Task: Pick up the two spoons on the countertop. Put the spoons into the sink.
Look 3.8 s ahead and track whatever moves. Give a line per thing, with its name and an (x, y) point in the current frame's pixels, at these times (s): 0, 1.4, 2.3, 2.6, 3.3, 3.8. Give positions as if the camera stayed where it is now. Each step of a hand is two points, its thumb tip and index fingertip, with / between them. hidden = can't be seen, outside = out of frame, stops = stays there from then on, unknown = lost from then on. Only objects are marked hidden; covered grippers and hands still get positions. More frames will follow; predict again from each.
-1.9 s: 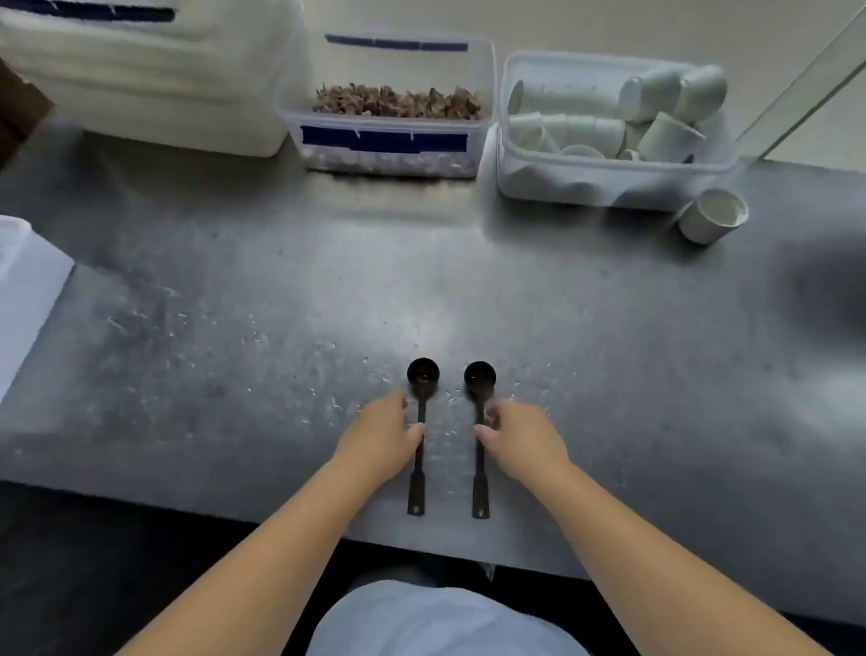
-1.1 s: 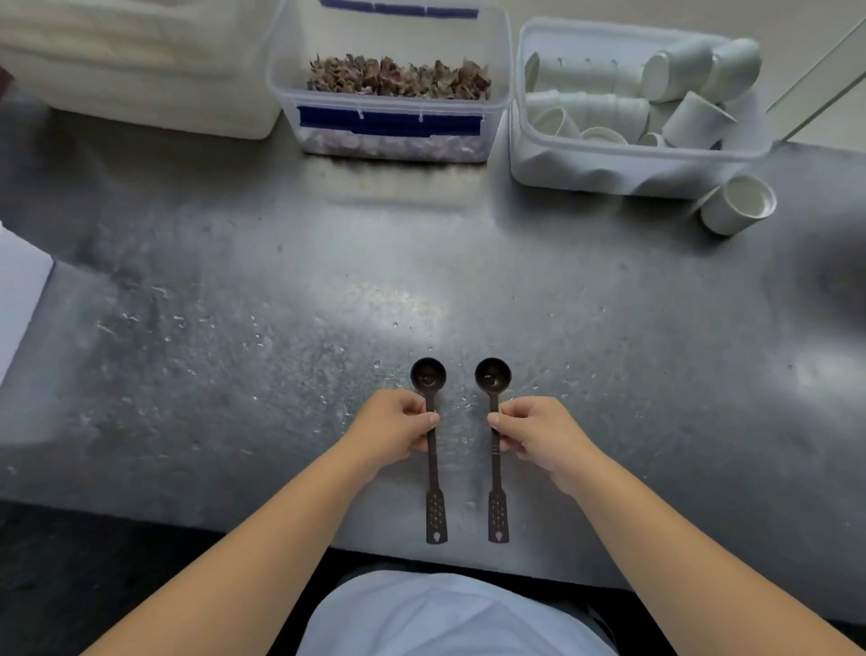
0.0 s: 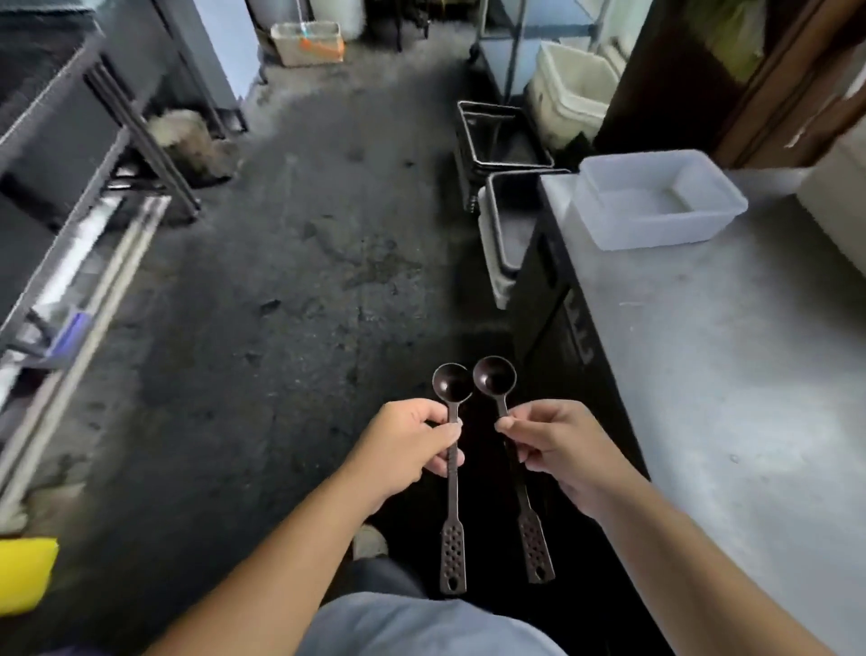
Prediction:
dark long-handled measuring spoon: (452, 473) outside outside outside outside outside
dark long-handled measuring spoon: (516, 467) outside outside outside outside outside
left hand: (457, 428)/(464, 434) outside outside outside outside outside
right hand: (496, 422)/(502, 438) outside outside outside outside outside

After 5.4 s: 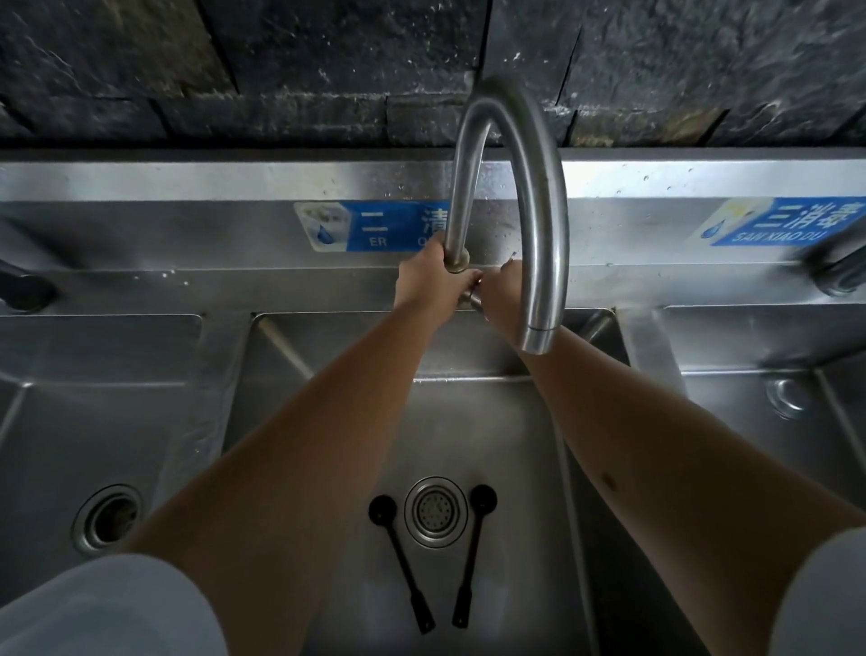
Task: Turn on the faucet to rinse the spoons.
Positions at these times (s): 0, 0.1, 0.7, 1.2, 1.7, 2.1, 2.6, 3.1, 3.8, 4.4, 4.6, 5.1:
dark long-handled measuring spoon: (472, 555) (472, 555) (472, 555) (472, 555) (472, 555) (474, 561) (511, 627) (552, 638) (568, 634) (515, 535) (494, 485) (506, 471)
left hand: (466, 265)/(459, 257) (467, 266)/(459, 255) (467, 266)/(460, 257) (477, 344)/(430, 306) (477, 536)/(480, 530) (468, 563)/(481, 556) (483, 521)/(489, 514) (516, 528)/(516, 526) (501, 529)/(523, 530) (487, 476)/(503, 466) (467, 427)/(479, 405) (474, 407)/(485, 385)
right hand: (499, 273)/(488, 281) (499, 273)/(490, 278) (497, 273)/(493, 281) (475, 336)/(477, 349) (471, 523)/(468, 528) (468, 544)/(471, 555) (488, 581)/(484, 600) (521, 587)/(521, 618) (528, 576)/(531, 610) (491, 490)/(478, 510) (474, 440)/(463, 472) (477, 463)/(474, 463)

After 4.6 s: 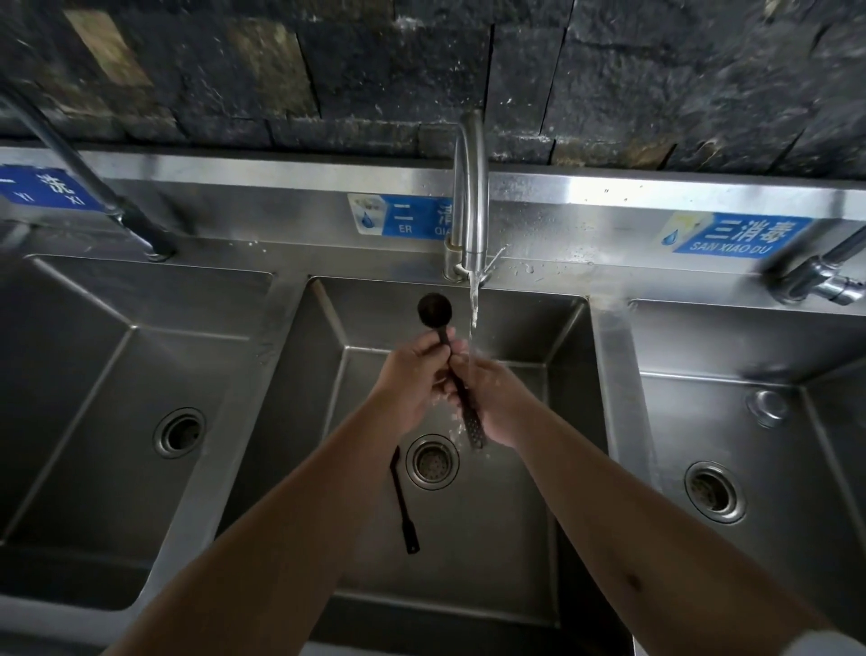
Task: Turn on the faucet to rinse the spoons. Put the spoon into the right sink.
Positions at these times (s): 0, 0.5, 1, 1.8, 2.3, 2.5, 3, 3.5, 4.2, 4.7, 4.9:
dark long-handled measuring spoon: (453, 371) (461, 358) (487, 484) (455, 327) (455, 428) (464, 497) (517, 541) (674, 515) (714, 559) (694, 559) (699, 547)
left hand: (448, 351)/(459, 339) (453, 335)/(464, 324) (471, 437)/(480, 430) (455, 319)/(467, 307) (457, 412)/(468, 412) (476, 465)/(480, 474) (516, 529)/(521, 521) (651, 495)/(660, 488) (700, 557)/(706, 550) (691, 549)/(675, 539) (727, 520)/(688, 487)
right hand: (450, 355)/(439, 374) (448, 367)/(447, 368) (481, 483)/(465, 486) (454, 333)/(441, 336) (457, 434)/(436, 433) (462, 492)/(451, 491) (533, 541)/(516, 539) (661, 518)/(647, 509) (716, 568)/(727, 565) (693, 560)/(702, 571) (737, 533)/(731, 540)

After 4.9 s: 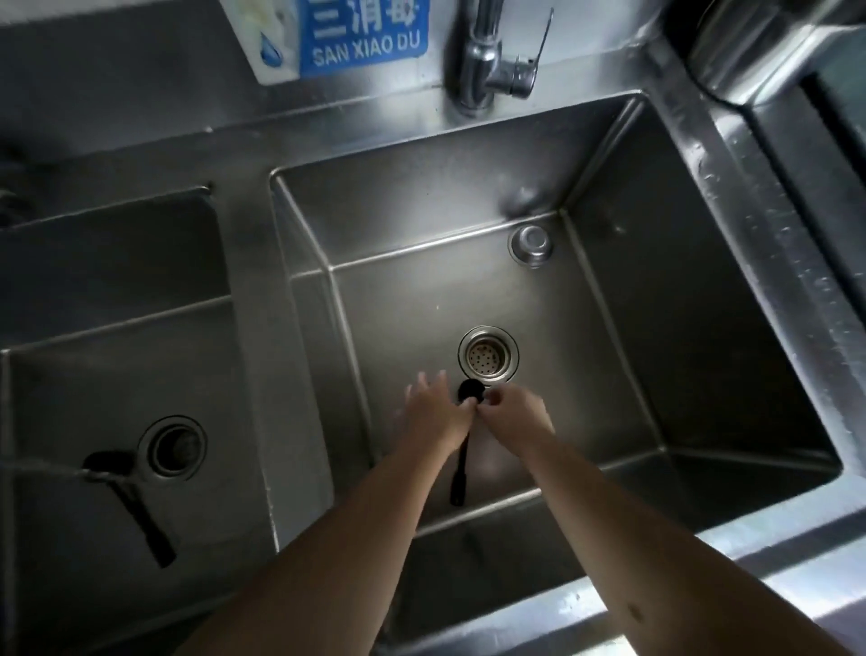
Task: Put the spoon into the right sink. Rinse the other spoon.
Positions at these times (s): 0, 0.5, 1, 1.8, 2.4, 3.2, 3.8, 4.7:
dark long-handled measuring spoon: (133, 505) (133, 505) (133, 505) (125, 509) (100, 536) (84, 544) (47, 530) outside
left hand: (471, 396)/(441, 371) (239, 413)/(233, 375) outside (114, 486)/(122, 486) (92, 500)/(95, 484) (76, 458)/(82, 461) (43, 479)/(62, 487) outside
right hand: (477, 409)/(478, 415) (254, 402)/(271, 337) outside (116, 507)/(117, 513) (82, 522)/(70, 529) (44, 536)/(12, 559) (39, 500)/outside outside

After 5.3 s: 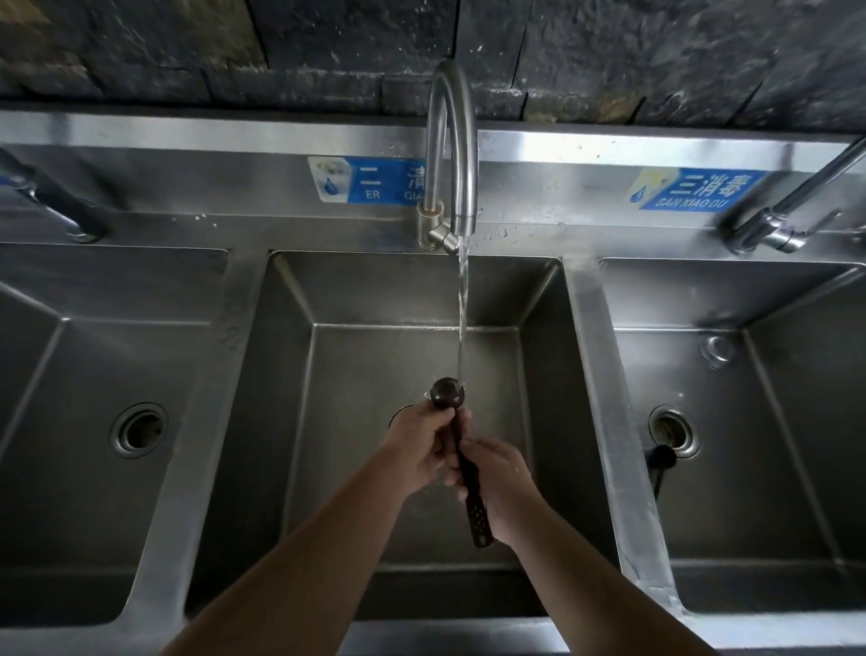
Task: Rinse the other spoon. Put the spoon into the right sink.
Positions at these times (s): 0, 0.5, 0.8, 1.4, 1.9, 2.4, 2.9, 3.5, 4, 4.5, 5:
dark long-handled measuring spoon: (463, 461) (458, 367) (447, 284) (472, 443) (481, 469) (512, 478) (588, 466) (665, 503) (631, 522) stops
left hand: (454, 414)/(470, 420) (456, 352)/(470, 354) (445, 275)/(461, 270) (473, 423)/(480, 429) (478, 462)/(494, 455) (524, 470)/(530, 470) (636, 451)/(636, 441) (724, 491)/(744, 490) (688, 506)/(687, 502) (702, 485)/(692, 485) (693, 442)/(650, 399)
right hand: (460, 442)/(443, 453) (457, 360)/(440, 361) (444, 289)/(426, 285) (465, 445)/(459, 443) (472, 467)/(474, 458) (527, 490)/(510, 482) (637, 471)/(630, 463) (738, 500)/(742, 507) (682, 506)/(683, 506) (711, 497)/(707, 502) (686, 463)/(684, 389)

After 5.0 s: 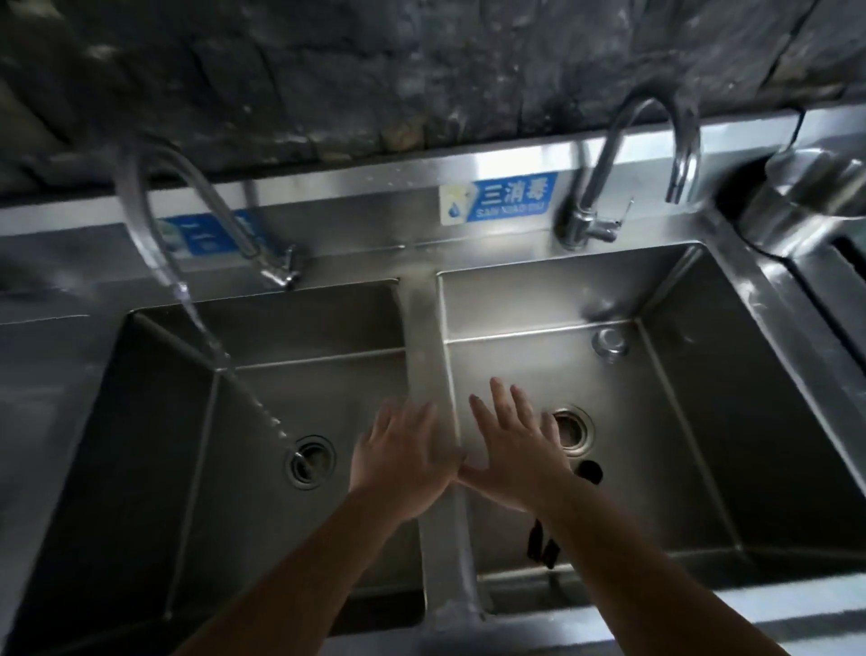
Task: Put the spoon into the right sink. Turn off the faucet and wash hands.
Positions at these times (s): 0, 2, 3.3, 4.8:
steel faucet lever handle: (287, 272) (279, 272) (268, 274) (268, 274)
left hand: (459, 441)/(435, 404) (241, 297)/(246, 239) (224, 324)/(240, 285) (476, 507)/(451, 427)
right hand: (446, 463)/(472, 388) (257, 283)/(279, 244) (257, 324)/(250, 287) (464, 508)/(505, 429)

